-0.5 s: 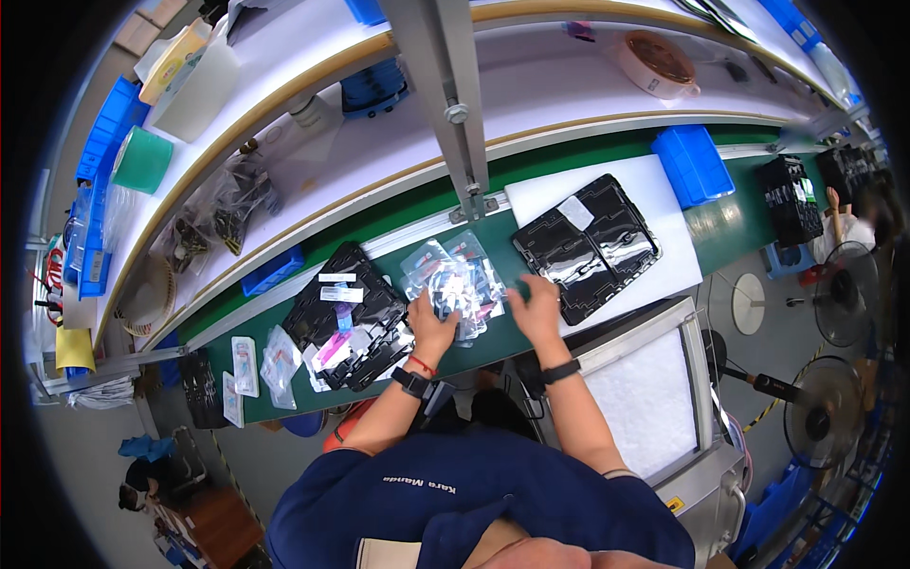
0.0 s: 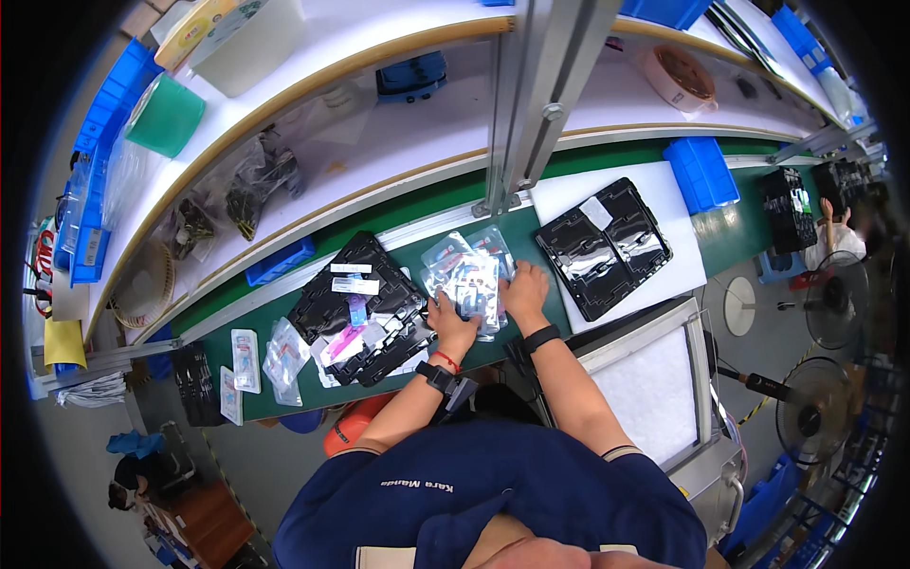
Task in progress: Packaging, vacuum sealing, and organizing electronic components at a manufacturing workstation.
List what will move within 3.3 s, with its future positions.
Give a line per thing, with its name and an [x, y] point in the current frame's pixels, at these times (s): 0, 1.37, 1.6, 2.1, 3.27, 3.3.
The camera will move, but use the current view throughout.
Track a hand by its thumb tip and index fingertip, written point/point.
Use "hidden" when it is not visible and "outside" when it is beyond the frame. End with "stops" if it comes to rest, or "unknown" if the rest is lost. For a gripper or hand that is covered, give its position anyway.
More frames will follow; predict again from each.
stack of clear bagged circuit boards: [471, 279] [463, 276] [474, 316] [476, 325] [448, 320] [462, 319]
single clear bag with blue circuit board: hidden hidden hidden hidden [558, 297] [580, 307]
left hand: [478, 319]/[437, 292] [478, 321]/[446, 292] [478, 339]/[458, 303] [478, 344]/[479, 322] [440, 343]/[452, 318] [451, 342]/[466, 320]
right hand: [504, 280]/[522, 264] [472, 312]/[473, 291] [484, 337]/[480, 313] [493, 351]/[487, 318] [561, 320]/[564, 322] [581, 323]/[583, 327]

